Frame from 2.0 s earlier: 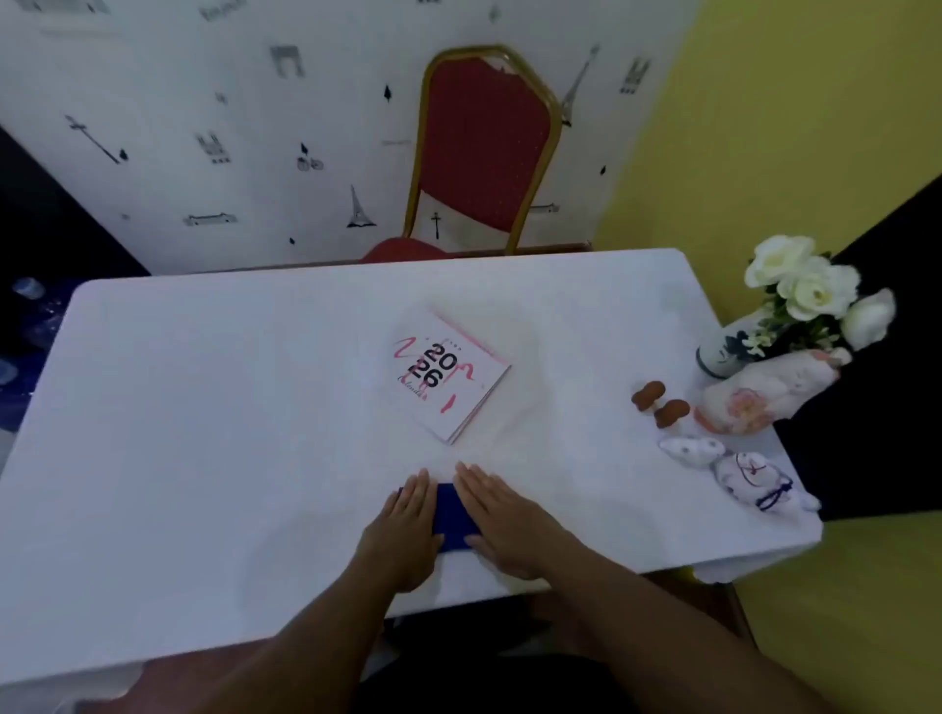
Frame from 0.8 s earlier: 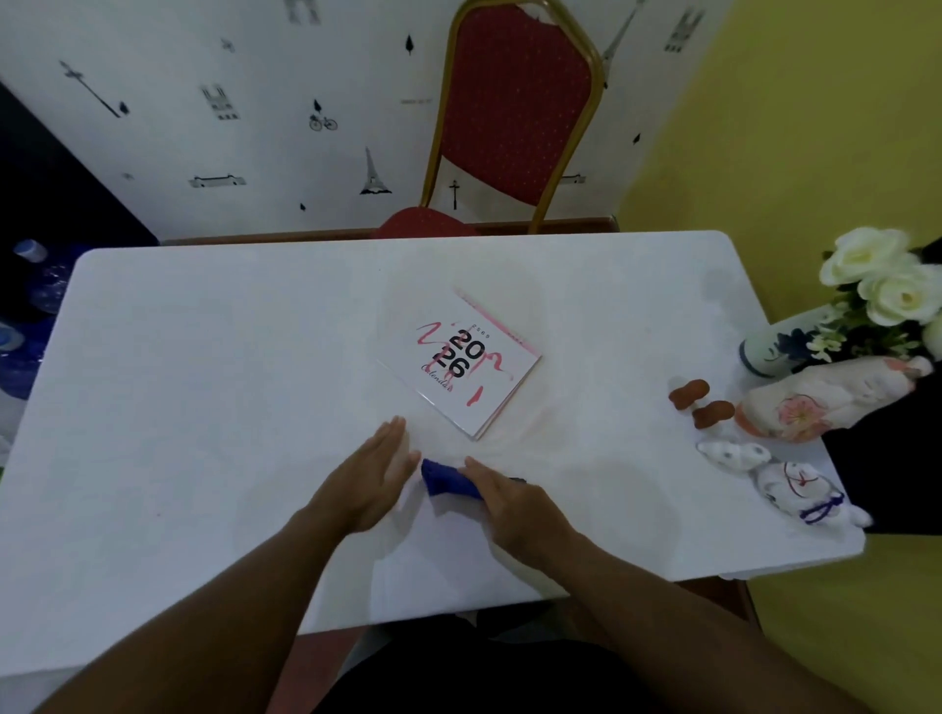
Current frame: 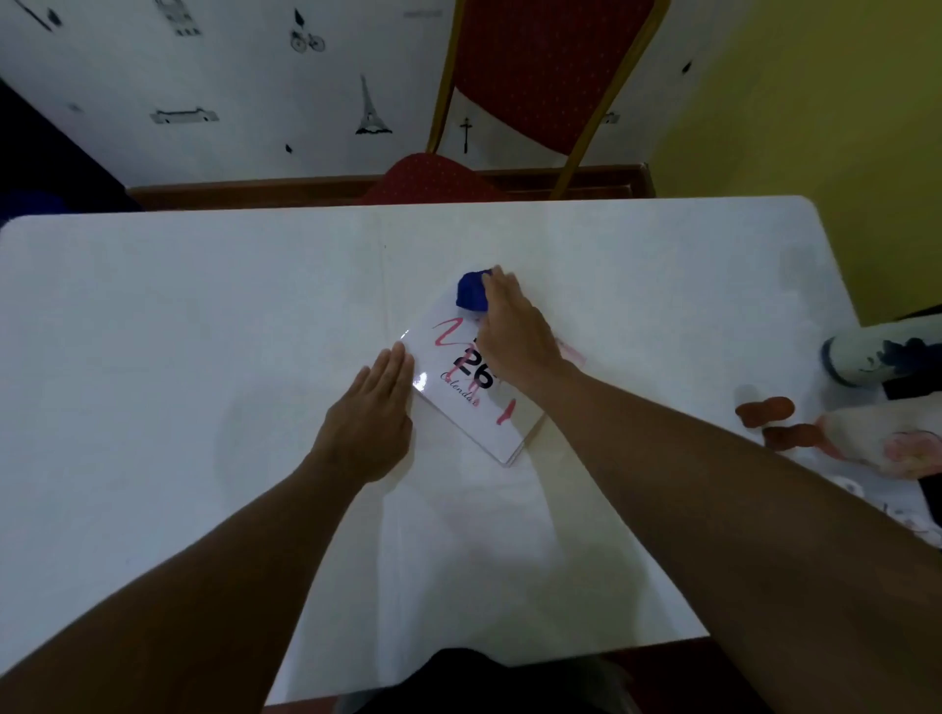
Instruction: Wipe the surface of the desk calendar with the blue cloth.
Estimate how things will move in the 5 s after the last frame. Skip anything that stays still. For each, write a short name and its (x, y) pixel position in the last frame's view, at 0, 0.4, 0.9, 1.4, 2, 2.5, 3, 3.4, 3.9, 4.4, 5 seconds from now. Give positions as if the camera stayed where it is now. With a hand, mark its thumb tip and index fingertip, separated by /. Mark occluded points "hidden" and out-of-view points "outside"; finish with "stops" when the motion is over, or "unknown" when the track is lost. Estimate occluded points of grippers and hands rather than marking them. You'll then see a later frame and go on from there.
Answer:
blue cloth: (497, 312) (482, 332) (482, 365) (498, 423) (559, 362) (507, 411) (511, 313) (491, 358) (532, 366) (514, 425) (512, 418)
left hand: (403, 404)/(403, 355) (398, 407)/(403, 358) (395, 406)/(404, 351) (396, 408)/(404, 352) (398, 415)/(402, 363) (396, 417)/(405, 358) (389, 419)/(405, 360) (409, 408)/(406, 356) (421, 411)/(403, 360) stops
right hand: (487, 317)/(492, 270) (455, 362)/(442, 299) (467, 392)/(437, 355) (491, 450)/(451, 418) (561, 368)/(572, 334) (493, 429)/(477, 389) (508, 321)/(505, 278) (468, 372)/(452, 339) (510, 370)/(496, 335) (504, 450)/(477, 416) (500, 446)/(471, 407)

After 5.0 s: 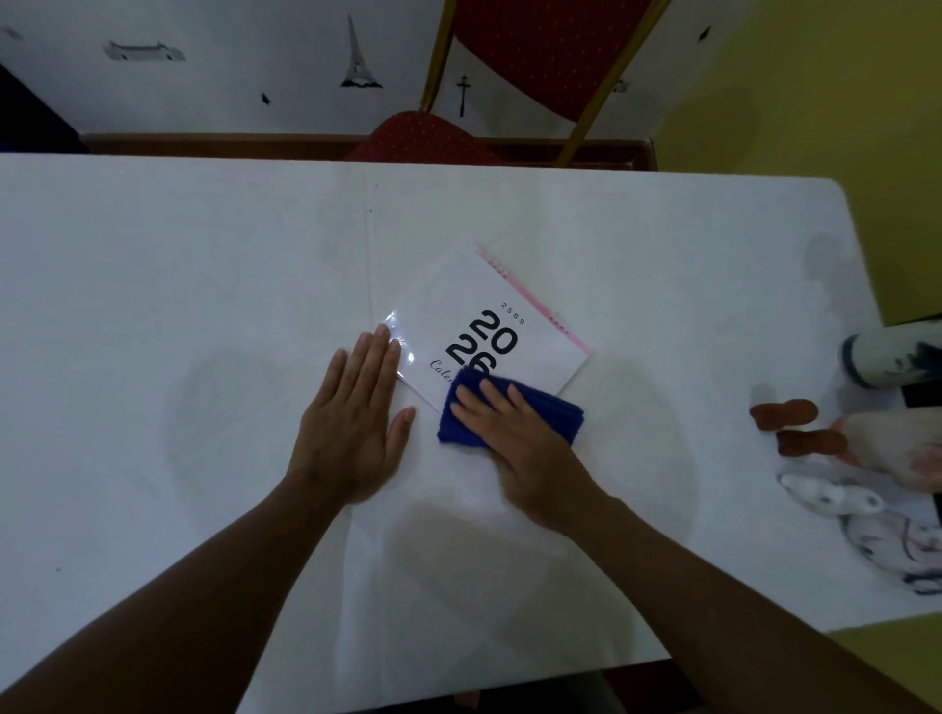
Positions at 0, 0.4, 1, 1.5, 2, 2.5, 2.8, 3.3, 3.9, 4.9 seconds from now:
blue cloth: (509, 414) (531, 347) (495, 297) (493, 416) (500, 337) (494, 315) (478, 378) (496, 359) (480, 365) (495, 503)
left hand: (405, 407)/(387, 343) (406, 406)/(388, 344) (406, 406)/(386, 342) (406, 406)/(386, 342) (406, 405)/(388, 343) (406, 406)/(388, 342) (407, 404)/(388, 343) (406, 405)/(387, 343) (406, 404)/(388, 342) (467, 499)/(475, 484)
right hand: (495, 443)/(464, 399) (504, 362)/(495, 316) (476, 312)/(454, 272) (481, 434)/(447, 401) (492, 350)/(491, 292) (466, 337)/(453, 296) (461, 400)/(437, 365) (509, 366)/(491, 326) (466, 391)/(439, 356) (513, 521)/(502, 471)

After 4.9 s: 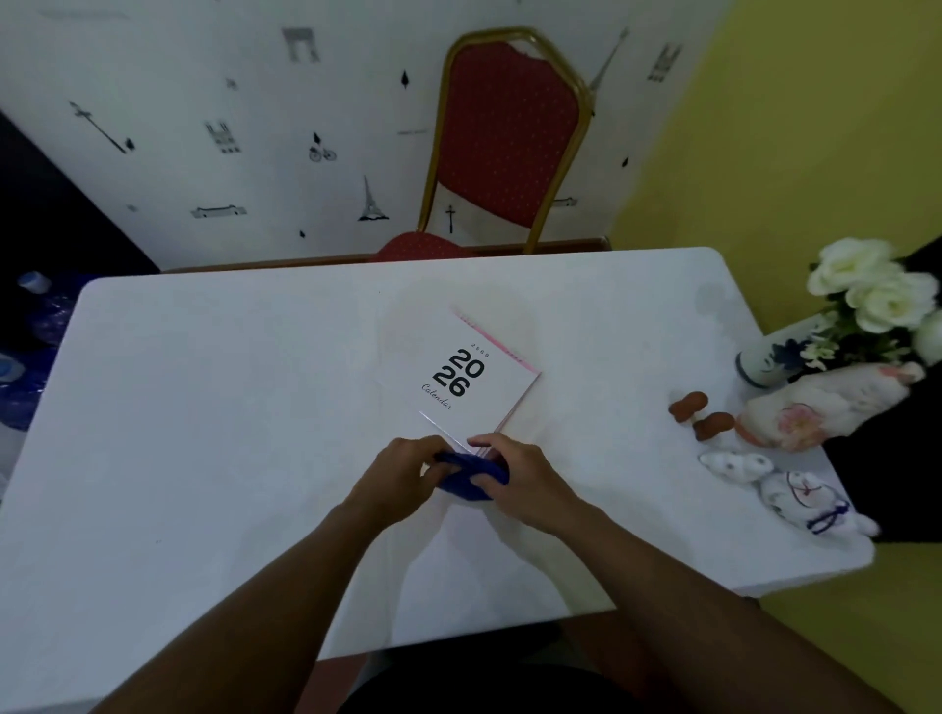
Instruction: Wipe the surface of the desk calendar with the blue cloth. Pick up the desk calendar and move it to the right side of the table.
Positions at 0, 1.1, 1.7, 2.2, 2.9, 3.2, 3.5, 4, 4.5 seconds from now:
blue cloth: (471, 476) (473, 520) stops
white 2026 desk calendar: (464, 381) (464, 381) (465, 380) (469, 383) (473, 341) (472, 361) (475, 382) (475, 389) (476, 390)
left hand: (447, 464)/(454, 457) (443, 531)/(439, 476) (432, 401)/(412, 362) (419, 376)/(409, 345) (428, 354)/(402, 329) (434, 373)/(410, 348) (419, 400)/(406, 365) (404, 424)/(412, 385) (406, 428)/(412, 386)
right hand: (482, 482)/(473, 448) (504, 535)/(495, 485) (496, 422)/(509, 406) (507, 421)/(503, 412) (521, 370)/(541, 337) (524, 393)/(544, 356) (530, 422)/(533, 387) (539, 421)/(523, 393) (538, 422)/(526, 400)

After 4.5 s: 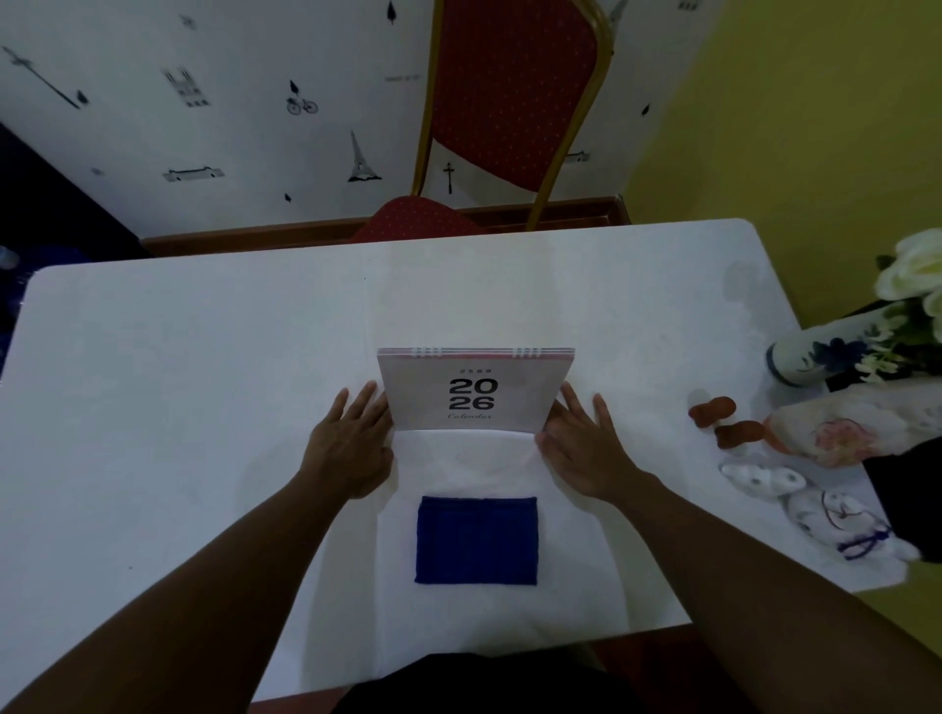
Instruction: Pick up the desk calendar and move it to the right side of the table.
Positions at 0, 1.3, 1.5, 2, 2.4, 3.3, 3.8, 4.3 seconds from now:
white 2026 desk calendar: (474, 390) (489, 388) (551, 354) (731, 323) (737, 335) (754, 331) (768, 328) (767, 328)
left hand: (396, 440)/(402, 391) (432, 428)/(426, 341) (499, 391)/(492, 307) (665, 341)/(669, 275) (683, 343)/(678, 289) (684, 332)/(687, 276) (704, 322)/(707, 263) (704, 320)/(685, 264)
right hand: (542, 430)/(530, 402) (552, 418)/(565, 364) (607, 386)/(629, 333) (754, 367)/(782, 341) (754, 391)/(787, 357) (754, 395)/(814, 364) (757, 398)/(833, 366) (758, 402)/(836, 372)

